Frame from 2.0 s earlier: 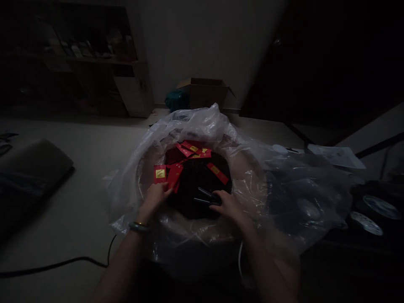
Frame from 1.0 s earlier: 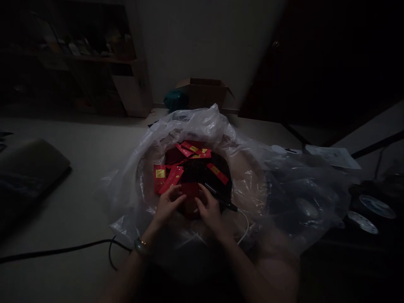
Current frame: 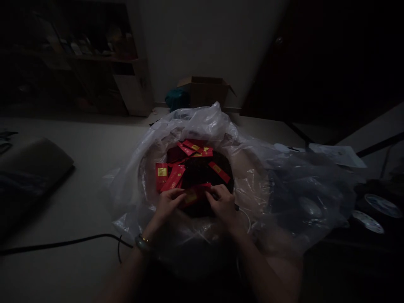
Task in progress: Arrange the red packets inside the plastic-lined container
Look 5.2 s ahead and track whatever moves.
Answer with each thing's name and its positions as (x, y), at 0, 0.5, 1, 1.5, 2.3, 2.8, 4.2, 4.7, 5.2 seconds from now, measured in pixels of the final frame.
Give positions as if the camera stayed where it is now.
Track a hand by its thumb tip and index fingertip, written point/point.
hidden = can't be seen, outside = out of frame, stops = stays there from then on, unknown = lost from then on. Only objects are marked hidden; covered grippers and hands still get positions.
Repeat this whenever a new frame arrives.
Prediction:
black handheld heat sealer with white cord: (223, 198) (223, 198) (223, 198) (223, 198) (215, 193) (215, 196) (219, 193) stops
red packet with gold label: (195, 195) (194, 198) (196, 196) (196, 202) (189, 195) (187, 192) (187, 191) (192, 183) (192, 180)
left hand: (186, 195)/(187, 192) (184, 195)/(185, 190) (193, 203)/(195, 191) (197, 207)/(198, 192) (191, 200)/(191, 185) (190, 196)/(189, 182) (189, 197)/(189, 183) (197, 190)/(195, 175) (199, 185)/(194, 171)
right hand: (207, 190)/(206, 192) (204, 195)/(205, 198) (198, 199)/(193, 193) (197, 198)/(192, 202) (211, 194)/(212, 183) (215, 203)/(214, 189) (200, 209)/(193, 197) (200, 180)/(197, 170) (198, 179)/(200, 179)

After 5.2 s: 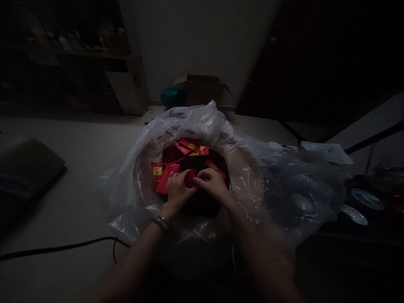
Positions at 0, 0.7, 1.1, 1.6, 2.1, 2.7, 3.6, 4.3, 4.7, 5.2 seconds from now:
black handheld heat sealer with white cord: (216, 192) (216, 192) (212, 188) (208, 185) (211, 183) (202, 186) (204, 185) (217, 181) stops
red packet with gold label: (189, 179) (189, 190) (186, 195) (186, 190) (189, 195) (191, 204) (188, 200) (190, 202) (187, 216) (187, 216)
left hand: (196, 184)/(191, 171) (193, 179)/(193, 178) (193, 178)/(191, 178) (191, 180)/(190, 179) (198, 205)/(197, 190) (199, 197)/(199, 192) (196, 199)/(195, 194) (195, 210)/(196, 200) (192, 200)/(187, 205) (173, 185)/(170, 181)
right hand: (195, 178)/(197, 178) (198, 176)/(199, 171) (193, 179)/(192, 177) (202, 180)/(204, 174) (207, 188)/(209, 175) (198, 193)/(194, 182) (198, 189)/(196, 182) (212, 185)/(213, 175) (211, 185)/(213, 175) (209, 187)/(211, 176)

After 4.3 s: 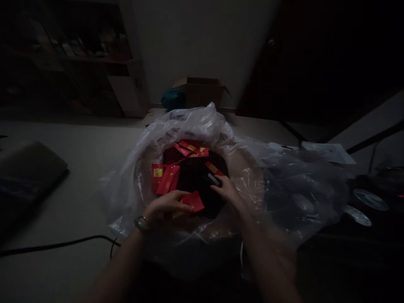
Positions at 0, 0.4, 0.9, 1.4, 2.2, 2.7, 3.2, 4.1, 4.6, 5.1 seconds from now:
black handheld heat sealer with white cord: (216, 182) (216, 181) (213, 183) (215, 185) (224, 189) stops
red packet with gold label: (189, 204) (187, 217) stops
red packet with gold label: (169, 179) (169, 179) (171, 176) (172, 178) (187, 175) (199, 182) (197, 186) (195, 184) (192, 181) (195, 185)
left hand: (194, 211)/(196, 201) (191, 202)/(187, 206) (173, 186)/(170, 183) (171, 187)/(168, 183) (193, 180)/(188, 180) (192, 183)/(191, 177) (192, 184)/(192, 182) (192, 184)/(191, 175) (190, 181)/(178, 166) (192, 191)/(194, 180)
right hand: (212, 186)/(212, 176) (211, 186)/(212, 176) (209, 188)/(211, 177) (217, 189)/(217, 178) (194, 192)/(192, 190) (207, 180)/(205, 179) (203, 175)/(203, 176) (200, 180)/(200, 183) (202, 178)/(192, 180) (205, 172)/(195, 180)

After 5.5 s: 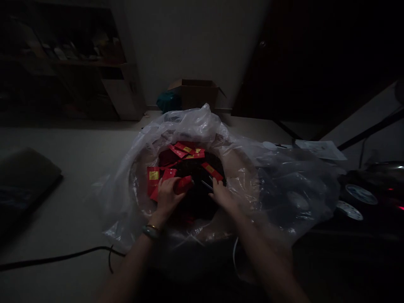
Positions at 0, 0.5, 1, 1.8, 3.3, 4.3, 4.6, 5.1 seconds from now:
black handheld heat sealer with white cord: (210, 186) hidden hidden hidden hidden (211, 185) (217, 178) (200, 179)
red packet with gold label: (182, 184) (181, 184) (181, 183) (182, 181) (186, 182) (185, 187) (184, 187) (187, 192)
left hand: (184, 189)/(181, 179) (182, 189)/(179, 179) (183, 188)/(178, 178) (186, 187)/(178, 175) (195, 192)/(193, 184) (194, 192)/(190, 188) (194, 192)/(190, 189) (195, 197)/(193, 192)
right hand: (212, 194)/(213, 180) (189, 179)/(188, 164) (197, 185)/(192, 180) (189, 171)/(186, 158) (190, 176)/(189, 171) (208, 191)/(210, 183) (212, 182)/(213, 177) (196, 184)/(193, 178)

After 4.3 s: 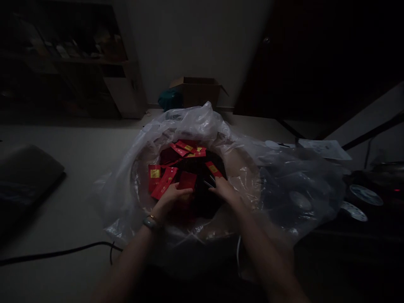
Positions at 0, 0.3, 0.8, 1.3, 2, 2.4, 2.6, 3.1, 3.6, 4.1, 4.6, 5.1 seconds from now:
black handheld heat sealer with white cord: (211, 183) (217, 177) (199, 178) (198, 180) (211, 177) hidden hidden hidden (221, 195) stops
red packet with gold label: (186, 185) (185, 186) (187, 191) (185, 198) (184, 196) (185, 202) (187, 204) (191, 199) (196, 206) (190, 212) stops
red packet with gold label: (164, 183) (164, 183) (164, 183) (164, 183) (164, 183) (164, 183) (164, 183) (164, 183) (164, 183) (167, 176) (173, 172) (182, 180)
left hand: (195, 190)/(191, 187) (194, 191)/(190, 188) (196, 196)/(193, 191) (192, 182)/(192, 186) (189, 179)/(186, 181) (193, 181)/(190, 184) (194, 183)/(192, 186) (195, 190)/(193, 189) (182, 188)/(181, 183) (171, 183)/(168, 178) (179, 178)/(175, 172) (183, 177)/(176, 164)
right hand: (209, 190)/(210, 182) (213, 181)/(213, 176) (197, 183)/(194, 177) (196, 184)/(193, 181) (204, 177)/(202, 175) (192, 176)/(189, 179) (191, 178)/(191, 185) (199, 177)/(203, 185) (209, 206)/(208, 206) (211, 212)/(206, 215) (190, 190)/(187, 186) (196, 184)/(189, 180)

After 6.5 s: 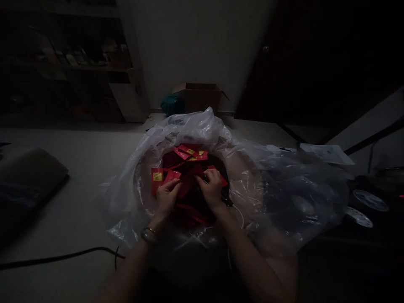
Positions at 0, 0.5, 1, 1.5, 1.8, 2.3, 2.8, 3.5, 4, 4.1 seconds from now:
red packet with gold label: (187, 184) (176, 175) (190, 178) (192, 183) (192, 184) (191, 186) (189, 186) (190, 187) (191, 190) (191, 191)
left hand: (181, 182)/(181, 180) (168, 176)/(161, 166) (191, 189)/(198, 174) (193, 188)/(194, 177) (193, 189)/(193, 178) (190, 188)/(191, 177) (186, 189)/(189, 179) (187, 190)/(189, 185) (191, 195)/(192, 183) (191, 197)/(192, 185)
right hand: (197, 174)/(200, 176) (186, 172)/(186, 173) (192, 179)/(190, 177) (195, 177)/(189, 181) (202, 177)/(191, 187) (194, 186)/(191, 185) (189, 189)/(190, 186) (187, 192)/(188, 192) (190, 190)/(186, 190) (190, 192)/(187, 193)

